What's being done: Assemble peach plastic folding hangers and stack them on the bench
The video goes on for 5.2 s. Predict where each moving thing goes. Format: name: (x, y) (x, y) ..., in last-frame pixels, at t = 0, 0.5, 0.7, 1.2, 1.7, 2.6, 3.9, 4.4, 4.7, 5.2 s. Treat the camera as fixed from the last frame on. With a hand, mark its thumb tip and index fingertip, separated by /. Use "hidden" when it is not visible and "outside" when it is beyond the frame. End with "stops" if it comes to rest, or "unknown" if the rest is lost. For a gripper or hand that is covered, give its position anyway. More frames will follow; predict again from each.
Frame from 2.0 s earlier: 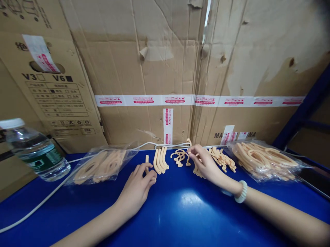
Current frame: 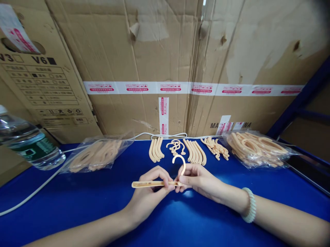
peach plastic hanger arm: (152, 184) (155, 182) (155, 181) (154, 174) (157, 170) (149, 167) (149, 168) (151, 170) (151, 169) (158, 166)
peach plastic hanger hook: (183, 163) (184, 164) (185, 165) (186, 165) (184, 164) (177, 158) (165, 160) (161, 178) (161, 178) (166, 171)
peach plastic hanger arm: (189, 151) (189, 151) (189, 151) (189, 151) (189, 151) (186, 147) (190, 151) (192, 159) (191, 161) (189, 163)
left hand: (171, 182)/(167, 189) (173, 184)/(163, 191) (174, 185)/(164, 190) (174, 183)/(164, 180) (178, 186)/(164, 174) (173, 177)/(170, 173) (173, 178)/(169, 174) (175, 183)/(169, 175) (175, 184)/(168, 172) (178, 186)/(169, 176)
right hand: (178, 180)/(180, 181) (176, 182)/(180, 181) (176, 181)/(180, 181) (175, 180)/(180, 181) (175, 180)/(177, 179) (187, 158)/(184, 161) (188, 166)/(188, 156) (180, 174)/(181, 171) (181, 174)/(180, 174) (179, 177)/(179, 180)

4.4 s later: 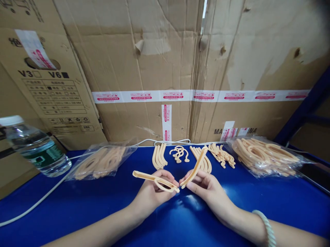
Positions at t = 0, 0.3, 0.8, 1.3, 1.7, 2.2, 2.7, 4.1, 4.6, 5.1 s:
peach plastic hanger arm: (154, 178) (155, 178) (162, 175) (163, 175) (163, 177) (157, 172) (163, 176) (170, 178) (171, 177) (172, 174)
peach plastic hanger hook: (165, 187) (165, 187) (169, 180) (174, 177) (179, 171) (177, 163) (186, 157) (185, 160) (185, 159) (187, 157)
peach plastic hanger arm: (196, 168) (196, 171) (194, 173) (195, 176) (196, 178) (194, 178) (203, 179) (201, 177) (202, 175) (203, 171)
left hand: (180, 192)/(173, 184) (179, 194)/(172, 181) (182, 196)/(173, 186) (182, 198)/(174, 186) (181, 198)/(172, 186) (176, 186)/(168, 179) (158, 175)/(156, 173) (153, 179)/(156, 183) (153, 179)/(159, 180) (153, 179)/(162, 175)
right hand: (185, 183)/(185, 180) (185, 183)/(184, 183) (184, 187)/(184, 189) (181, 196)/(184, 192) (181, 194)/(181, 193) (187, 184)/(192, 180) (210, 179)/(210, 179) (216, 176)/(216, 181) (217, 174)/(216, 177) (218, 170)/(216, 172)

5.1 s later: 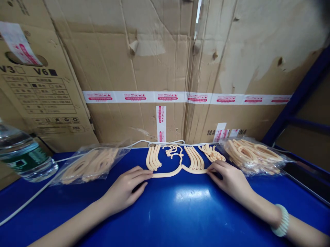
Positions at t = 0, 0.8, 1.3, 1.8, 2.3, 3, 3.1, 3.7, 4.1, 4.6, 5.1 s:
peach plastic hanger arm: (166, 175) (162, 176) (162, 179) (162, 178) (162, 177) (157, 178) stops
peach plastic hanger arm: (148, 158) (148, 158) (148, 158) (148, 158) (148, 158) (148, 158) (148, 158) (147, 155) (145, 156) (140, 158) (136, 157)
left hand: (146, 182)/(156, 177) (144, 178)/(149, 182) (144, 179)/(147, 183) (143, 177)/(147, 180) (142, 175)/(148, 176) (145, 178)/(151, 171) (145, 178)/(152, 167) (135, 176)/(152, 165) (136, 175)/(151, 167) (138, 173)/(149, 170) (140, 171)/(145, 173)
right hand: (210, 171)/(209, 173) (209, 173)/(205, 175) (208, 175)/(206, 177) (209, 174)/(204, 173) (207, 179)/(208, 184) (207, 183)/(211, 188) (207, 183)/(211, 188) (207, 183)/(210, 189) (206, 183)/(210, 189) (197, 165)/(195, 168) (169, 150)/(171, 149)

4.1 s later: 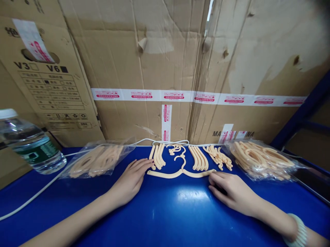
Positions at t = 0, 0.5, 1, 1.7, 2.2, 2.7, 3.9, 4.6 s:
peach plastic hanger arm: (152, 154) (148, 155) (146, 154) (143, 153) (155, 165) (163, 174) (156, 193) (159, 191)
peach plastic hanger hook: hidden (176, 147) (174, 147) (179, 130) (201, 157) (186, 166) (187, 170) (190, 173)
left hand: (140, 173)/(155, 165) (142, 171)/(153, 168) (144, 169)/(150, 171) (142, 165)/(149, 166) (156, 175)/(162, 177) (179, 190)/(173, 186) (177, 192)/(170, 200) (180, 198)/(172, 204)
right hand: (212, 185)/(215, 190) (202, 165)/(200, 168) (174, 149)/(175, 148) (178, 130)/(181, 131) (196, 160)/(195, 162) (184, 182)/(191, 173) (182, 189)/(182, 188) (180, 192)/(185, 190)

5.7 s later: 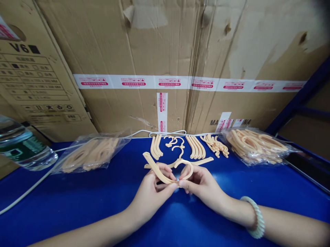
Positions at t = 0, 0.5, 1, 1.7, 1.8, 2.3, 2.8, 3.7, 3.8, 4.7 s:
peach plastic hanger arm: (157, 171) (155, 169) (153, 171) (152, 167) (151, 167) (154, 166) (156, 170) (160, 168) (160, 167) (162, 170)
peach plastic hanger hook: (189, 166) (186, 161) (182, 165) (177, 160) (176, 159) (164, 170) (165, 174) (181, 164) (181, 161) (182, 148)
peach plastic hanger arm: (192, 147) (192, 147) (191, 144) (197, 146) (195, 145) (194, 158) (192, 164) (197, 167) (198, 166) (203, 168)
left hand: (178, 184)/(170, 175) (179, 182)/(171, 178) (177, 184)/(175, 180) (177, 178)/(169, 173) (177, 179)/(168, 171) (177, 181)/(166, 167) (179, 187)/(171, 175) (179, 189)/(171, 180) (180, 188)/(172, 180) (151, 168)/(147, 167)
right hand: (177, 183)/(184, 183) (189, 152)/(190, 155) (192, 157)/(189, 158) (205, 142)/(201, 145) (199, 148)/(199, 145) (183, 174)/(182, 161) (181, 182)/(177, 164) (180, 186)/(182, 183) (178, 185)/(182, 181) (214, 163)/(215, 164)

